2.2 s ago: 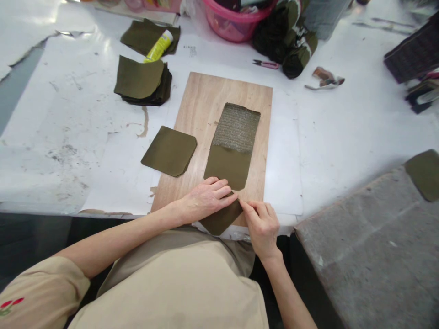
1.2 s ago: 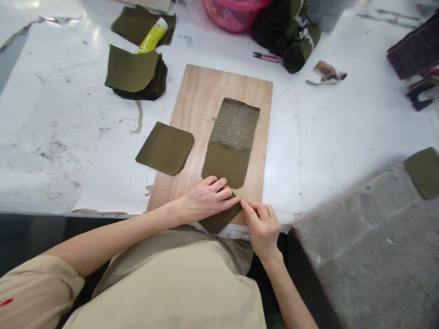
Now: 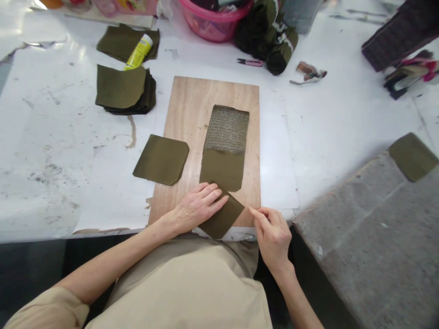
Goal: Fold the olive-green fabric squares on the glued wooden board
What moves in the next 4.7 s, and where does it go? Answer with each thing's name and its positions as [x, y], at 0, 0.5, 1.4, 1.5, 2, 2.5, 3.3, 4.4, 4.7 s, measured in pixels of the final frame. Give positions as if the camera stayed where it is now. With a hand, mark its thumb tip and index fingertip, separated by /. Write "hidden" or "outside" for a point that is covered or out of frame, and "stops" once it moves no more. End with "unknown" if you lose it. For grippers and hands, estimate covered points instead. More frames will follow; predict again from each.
olive-green fabric square: [220, 214] [218, 213] [228, 213] [230, 212] [226, 209] [226, 208] [220, 206] [221, 217] [220, 217]
left hand: [217, 202]/[227, 197] [215, 205]/[221, 199] [218, 194]/[217, 197] [214, 192]/[213, 196] [210, 192]/[206, 196] [202, 192]/[198, 196] [197, 187]/[192, 192] [226, 200]/[230, 197] [227, 200]/[227, 200]
right hand: [258, 216]/[250, 209] [231, 199]/[234, 199] [240, 194]/[239, 190] [242, 192]/[243, 187] [241, 191]/[243, 182] [244, 190]/[241, 183] [245, 191]/[241, 191] [234, 201]/[231, 202] [231, 202]/[227, 201]

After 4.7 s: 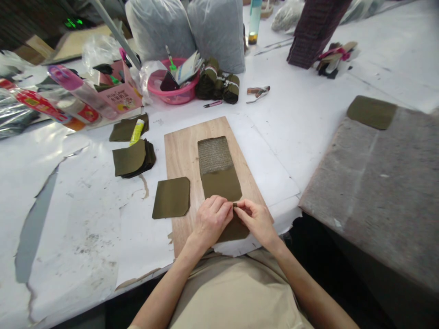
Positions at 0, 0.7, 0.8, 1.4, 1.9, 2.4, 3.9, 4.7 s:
left hand: [231, 208]/[232, 209] [223, 205]/[225, 195] [224, 204]/[226, 195] [228, 208]/[232, 205] [231, 220]/[237, 213] [233, 220]/[238, 213] [234, 221]/[244, 215] [233, 222]/[242, 215]
right hand: [234, 208]/[232, 210] [239, 205]/[240, 209] [240, 205]/[242, 209] [253, 222]/[255, 225] [249, 218]/[245, 216] [252, 220]/[249, 219] [257, 223]/[249, 219] [259, 222]/[247, 216]

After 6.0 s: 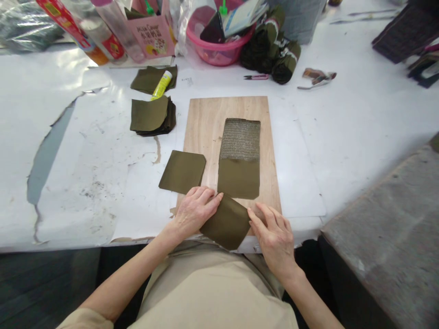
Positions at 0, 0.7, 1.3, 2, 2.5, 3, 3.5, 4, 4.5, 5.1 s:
olive-green fabric square: [226, 222] [224, 223] [221, 219] [187, 172] [184, 172] stops
olive-green fabric square: [239, 178] [239, 178] [239, 178] [239, 178] [239, 174] [242, 173] [307, 182] [243, 218] [241, 225] [237, 227]
left hand: [216, 203]/[222, 196] [218, 202]/[218, 195] [209, 201]/[216, 200] [166, 171]/[170, 164] [173, 174]/[175, 167] [229, 189]/[232, 184] [230, 184]/[232, 172] [232, 209]/[230, 208] [226, 222]/[232, 213] [229, 215]/[230, 213]
right hand: [255, 222]/[250, 211] [237, 207]/[243, 213] [248, 201]/[248, 199] [241, 196]/[241, 189] [242, 192]/[237, 193] [246, 188]/[243, 190] [333, 191]/[327, 191] [232, 234]/[229, 238] [249, 205]/[251, 204] [248, 208]/[248, 208]

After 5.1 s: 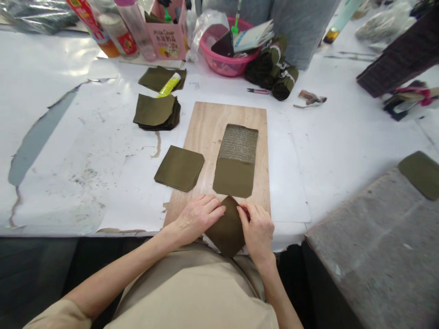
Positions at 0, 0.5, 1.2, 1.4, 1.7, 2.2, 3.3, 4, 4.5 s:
left hand: [221, 214]/[223, 212] [228, 209]/[236, 201] [227, 209]/[234, 201] stops

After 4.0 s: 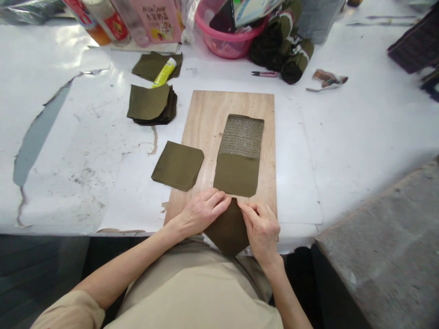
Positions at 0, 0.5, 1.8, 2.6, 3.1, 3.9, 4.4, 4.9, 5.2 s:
olive-green fabric square: [228, 227] [228, 227] [228, 226] [230, 229] [232, 231] [234, 232] stops
left hand: [223, 205]/[231, 199] [224, 208]/[235, 200] [224, 207]/[234, 199] [228, 212]/[238, 204] [232, 211]/[242, 207] [236, 215]/[247, 213] [239, 217]/[250, 215] [244, 219]/[250, 218] [243, 220]/[252, 220]
right hand: [245, 210]/[239, 203] [245, 210]/[238, 202] [245, 210]/[237, 202] [251, 216]/[244, 208] [256, 222]/[249, 214] [262, 230]/[254, 219] [265, 232]/[257, 221] [265, 232]/[256, 221] [265, 232]/[259, 224]

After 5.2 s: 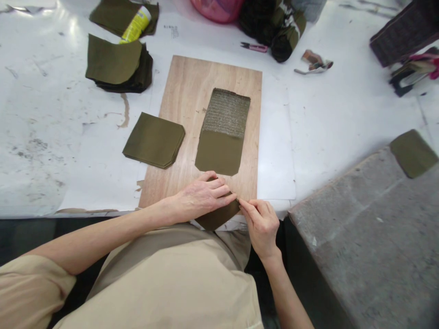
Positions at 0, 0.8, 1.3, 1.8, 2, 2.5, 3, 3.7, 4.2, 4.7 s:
olive-green fabric square: [217, 208] [218, 208] [218, 208] [218, 207] [218, 208] [214, 204] [212, 203] [209, 206] [209, 205] [157, 141]
left hand: [224, 196]/[233, 196] [227, 200]/[235, 200] [227, 201]/[236, 201] [226, 203]/[241, 203] [224, 202]/[237, 199] [208, 184]/[214, 178] [208, 184]/[205, 186] [209, 184]/[215, 178] [203, 180]/[199, 179] [132, 132]/[141, 124]
right hand: [245, 208]/[240, 200] [247, 210]/[240, 202] [251, 215]/[242, 203] [256, 218]/[247, 209] [251, 213]/[242, 202] [254, 213]/[245, 208] [227, 192]/[233, 194] [223, 187]/[225, 193] [225, 187]/[225, 188] [228, 170]/[229, 166]

